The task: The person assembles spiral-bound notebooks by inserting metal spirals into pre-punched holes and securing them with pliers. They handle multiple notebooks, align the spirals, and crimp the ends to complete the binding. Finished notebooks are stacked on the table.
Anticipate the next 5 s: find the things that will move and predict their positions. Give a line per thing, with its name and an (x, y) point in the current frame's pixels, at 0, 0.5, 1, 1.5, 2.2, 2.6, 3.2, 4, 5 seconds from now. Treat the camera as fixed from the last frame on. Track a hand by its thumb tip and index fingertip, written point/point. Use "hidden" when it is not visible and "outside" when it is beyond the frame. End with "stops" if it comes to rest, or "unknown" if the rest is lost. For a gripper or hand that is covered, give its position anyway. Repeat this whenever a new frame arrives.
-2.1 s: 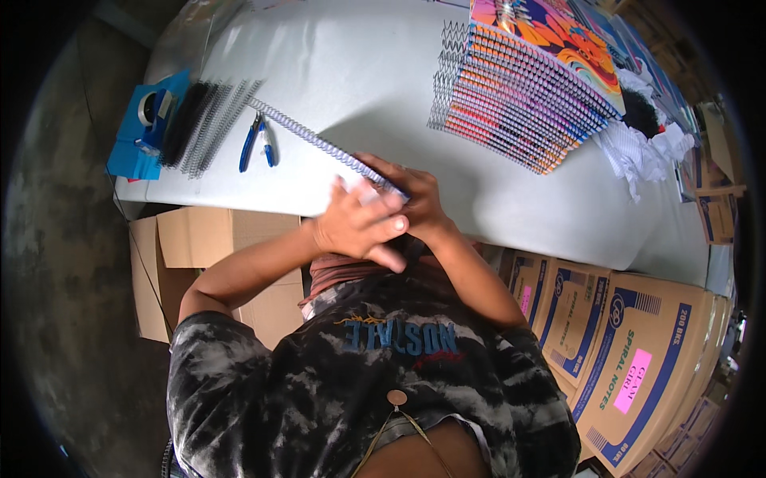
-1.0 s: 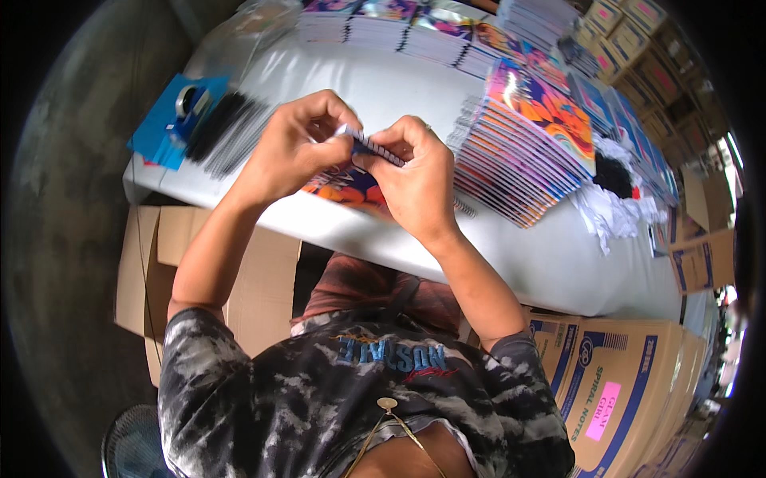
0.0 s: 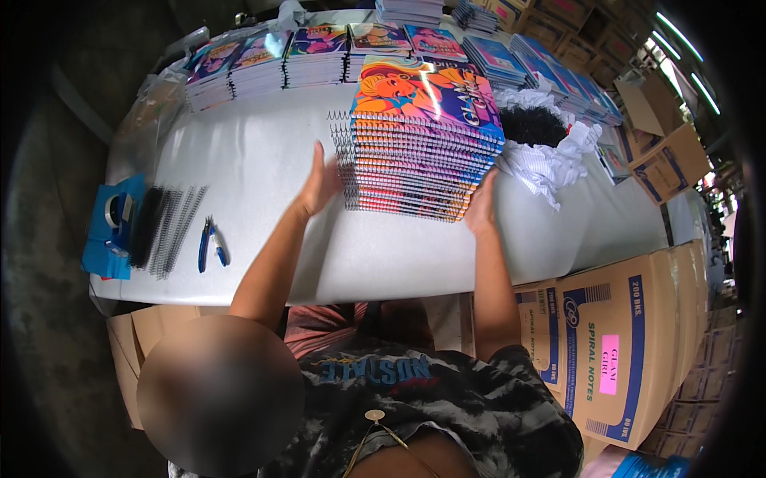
Glam Girl spiral notebook: (427, 93) (378, 112) (339, 125) stops
stack of spiral notebooks: (419, 146) (368, 164) (347, 175) stops
blue-handled pliers: (211, 241) (211, 241) (214, 240) (217, 238) (235, 251) (296, 267) (299, 266) (293, 265) (294, 257)
white bag of black wire scraps: (541, 139) (541, 139) (541, 139) (532, 140) (514, 200) (381, 266) stops
left hand: (314, 141)/(348, 148) (277, 171)/(322, 180) (225, 223)/(202, 212) (225, 246)/(205, 236) (228, 245)/(250, 243) (295, 251)/(319, 251) (297, 250)/(331, 255) (294, 247)/(325, 256) (290, 237)/(327, 243)
right hand: (496, 167)/(465, 162) (458, 205)/(432, 186) (518, 160)/(530, 143) (528, 176)/(527, 174) (515, 259)/(516, 249) (252, 225)/(255, 216) (299, 224)/(297, 221) (304, 215)/(305, 212) (309, 214)/(315, 208)

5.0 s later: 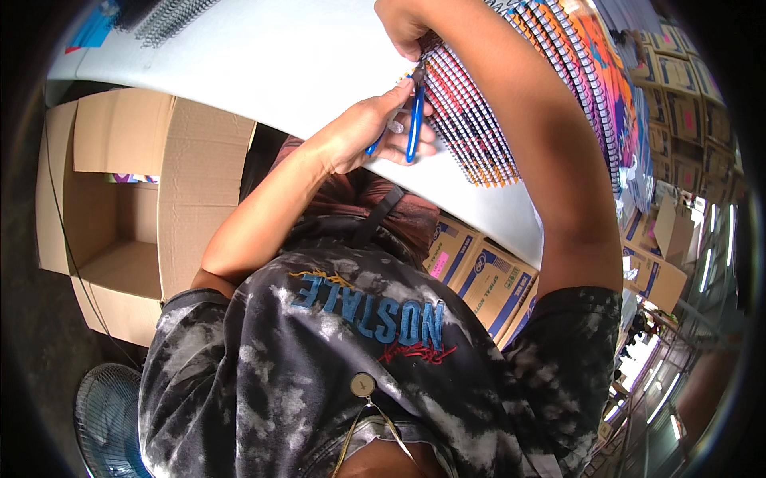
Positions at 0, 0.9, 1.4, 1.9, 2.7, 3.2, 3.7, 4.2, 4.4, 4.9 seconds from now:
blue-handled pliers: (407, 108) (409, 97) (424, 98) (442, 91) (446, 93) (459, 81) (463, 91) (461, 84) (460, 83) (467, 79)
left hand: (405, 78)/(431, 112) (404, 73)/(432, 109) (421, 69)/(450, 107) (440, 57)/(467, 98) (440, 53)/(474, 99) (455, 43)/(482, 91) (463, 56)/(486, 103) (462, 49)/(486, 94) (461, 47)/(486, 95) (461, 34)/(491, 86)
right hand: (427, 67)/(431, 65) (417, 41)/(416, 41) (433, 32)/(417, 34) (438, 30)/(423, 33) (448, 27)/(433, 27) (452, 27)/(430, 25) (491, 34)/(485, 28) (460, 18)/(436, 17) (461, 17)/(439, 15) (470, 9)/(440, 8)

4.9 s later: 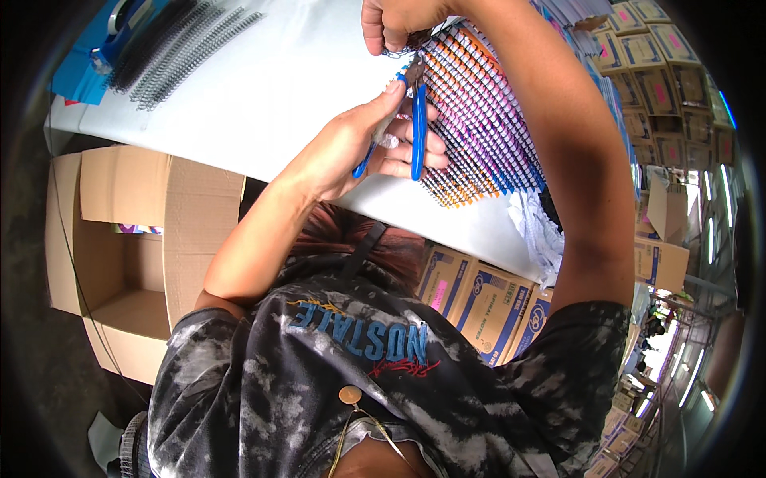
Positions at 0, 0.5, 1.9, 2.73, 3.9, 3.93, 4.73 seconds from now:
blue-handled pliers: (407, 112) (407, 104) (406, 86) (432, 87) (331, 131) (342, 124) (416, 68)
white bag of black wire scraps: (537, 227) (537, 227) (537, 227) (537, 227) (563, 203) (568, 206) (573, 220)
left hand: (392, 73)/(433, 113) (396, 64)/(431, 104) (362, 46)/(437, 93) (418, 43)/(459, 89) (322, 114)/(357, 127) (329, 105)/(368, 120) (436, 82)/(396, 83)
right hand: (404, 46)/(381, 50) (398, 42)/(389, 36) outside outside/(365, 1) (614, 166)/(610, 180) (621, 162)/(617, 171) (499, 77)/(504, 63)

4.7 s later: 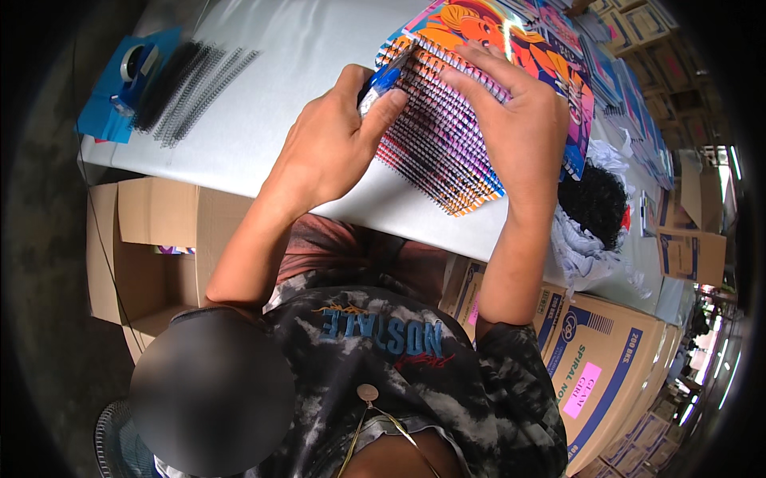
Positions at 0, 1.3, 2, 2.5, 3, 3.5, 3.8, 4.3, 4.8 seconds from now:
blue-handled pliers: (383, 81) (369, 89) (358, 121) (364, 103) (364, 111) (365, 130) (365, 116) (360, 134) (357, 145)
left hand: (397, 91)/(373, 99) (361, 89)/(384, 113) (344, 88)/(398, 120) (373, 111)/(357, 105) (370, 117)/(366, 125) (355, 110)/(389, 133) (370, 122)/(363, 128) (357, 126)/(374, 136) (342, 119)/(389, 144)
right hand: (460, 71)/(467, 55) (454, 86)/(472, 54) (446, 97)/(467, 39) (444, 90)/(468, 38) (434, 103)/(457, 34) (435, 107)/(459, 33) (435, 111)/(457, 34) stops

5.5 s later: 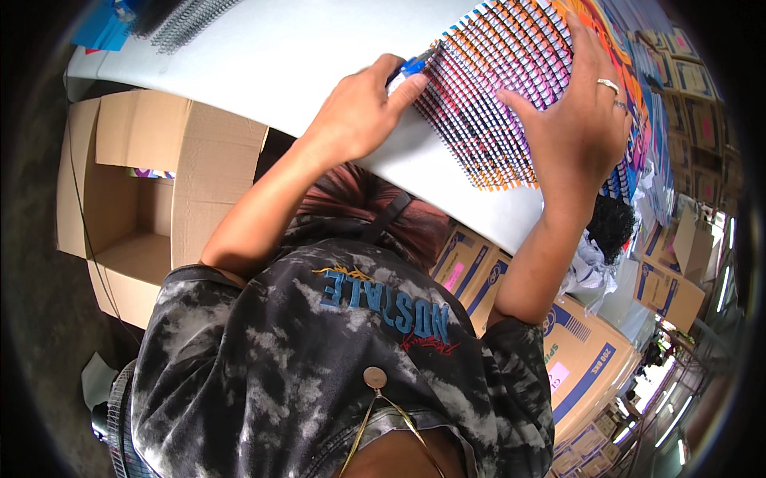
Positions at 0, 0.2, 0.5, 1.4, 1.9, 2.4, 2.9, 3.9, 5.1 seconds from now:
blue-handled pliers: (410, 67) (400, 88) (415, 70) (395, 102) (401, 86) (397, 89) (383, 105) (384, 93) (330, 76)
left hand: (421, 77)/(414, 90) (402, 57)/(439, 94) (411, 73)/(413, 87) (389, 71)/(428, 109) (403, 92)/(394, 104) (392, 91)/(387, 107) (385, 84)/(400, 115) (382, 90)/(369, 114) (332, 92)/(310, 70)
right hand: (509, 88)/(569, 22) (512, 91)/(576, 27) (527, 103)/(582, 35) (549, 82)/(607, 43) (484, 150)/(560, 168) (464, 147)/(550, 163) (460, 148)/(554, 170) (447, 153)/(551, 187) (565, 185)/(569, 165)

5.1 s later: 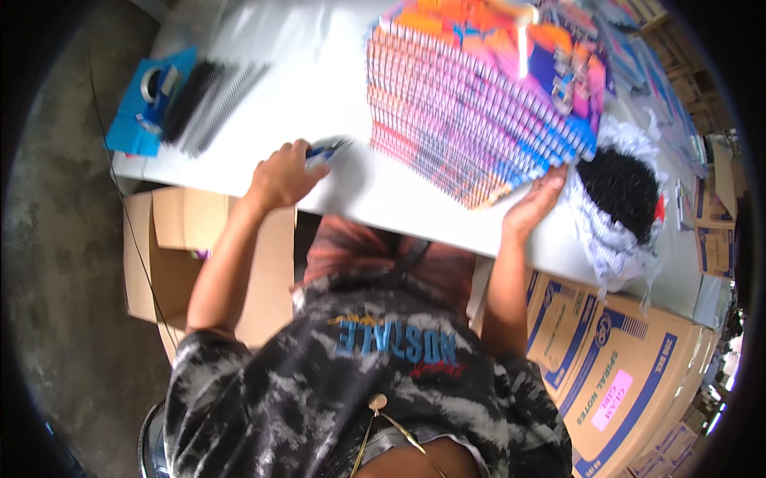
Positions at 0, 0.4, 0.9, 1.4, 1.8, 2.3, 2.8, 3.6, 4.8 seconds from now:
Glam Girl spiral notebook: (509, 42) (505, 53) (480, 81) (453, 67) (474, 76) (482, 71) (489, 51) (482, 31) (482, 31)
stack of spiral notebooks: (481, 105) (487, 92) (468, 107) (439, 94) (463, 110) (462, 108) (466, 104) (475, 87) (475, 87)
blue-handled pliers: (321, 152) (301, 141) (301, 141) (301, 141) (301, 141) (301, 141) (301, 141) (297, 131) (360, 166)
left hand: (326, 165)/(309, 151) (407, 168)/(378, 142) (385, 57)/(415, 65) (339, 128)/(340, 117) (347, 108)/(384, 109) (329, 107)/(355, 115) (344, 97)/(364, 118) (308, 142)/(314, 143) (350, 143)/(383, 161)
right hand: (559, 177)/(564, 156) (562, 72)/(528, 54) (496, 176)/(471, 157) (538, 90)/(509, 75) (533, 167)/(514, 140) (510, 187)/(512, 167) (516, 174)/(508, 149) (305, 98)/(296, 88) (354, 119)/(348, 122)

